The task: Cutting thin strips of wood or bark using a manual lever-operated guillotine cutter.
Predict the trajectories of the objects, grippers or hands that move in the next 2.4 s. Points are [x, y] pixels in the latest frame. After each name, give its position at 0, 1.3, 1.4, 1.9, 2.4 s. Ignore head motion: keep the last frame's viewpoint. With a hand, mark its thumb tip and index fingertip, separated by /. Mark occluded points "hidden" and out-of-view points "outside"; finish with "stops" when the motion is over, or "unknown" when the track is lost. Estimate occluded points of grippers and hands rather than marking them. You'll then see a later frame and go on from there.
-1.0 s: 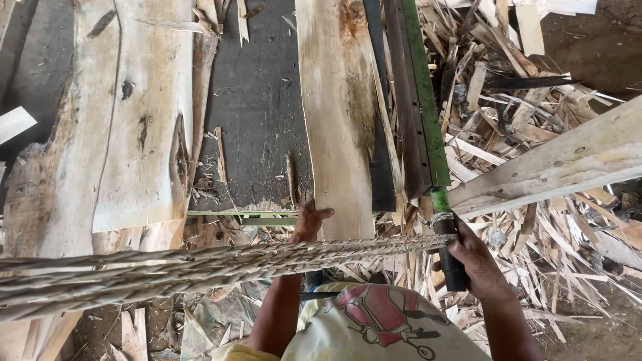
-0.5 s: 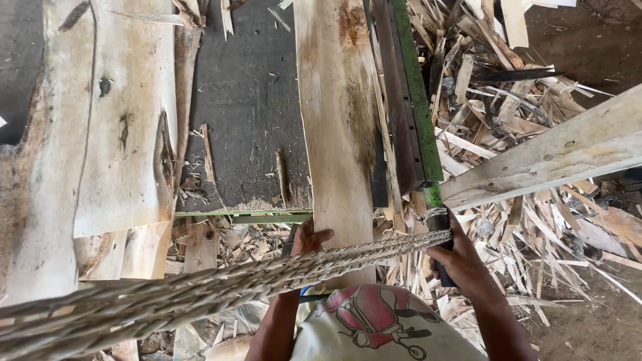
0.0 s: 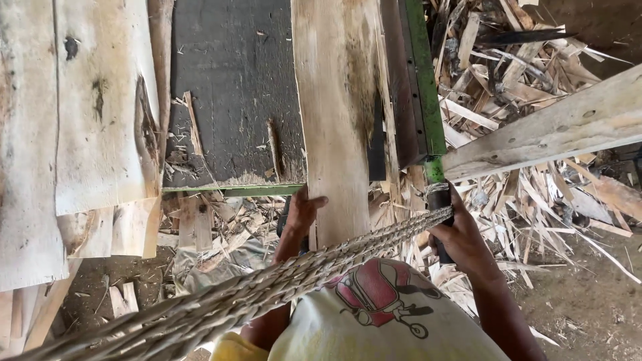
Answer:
long pale wood veneer strip: [335, 115] [361, 113] stops
left hand: [327, 198]/[308, 183] [350, 181]/[347, 169] [351, 179]/[347, 167] [354, 177]/[351, 170] [353, 171]/[348, 161]
right hand: [429, 222]/[440, 178] [430, 217]/[439, 181] [430, 215]/[438, 179] [419, 210]/[435, 183] [410, 214]/[420, 199]

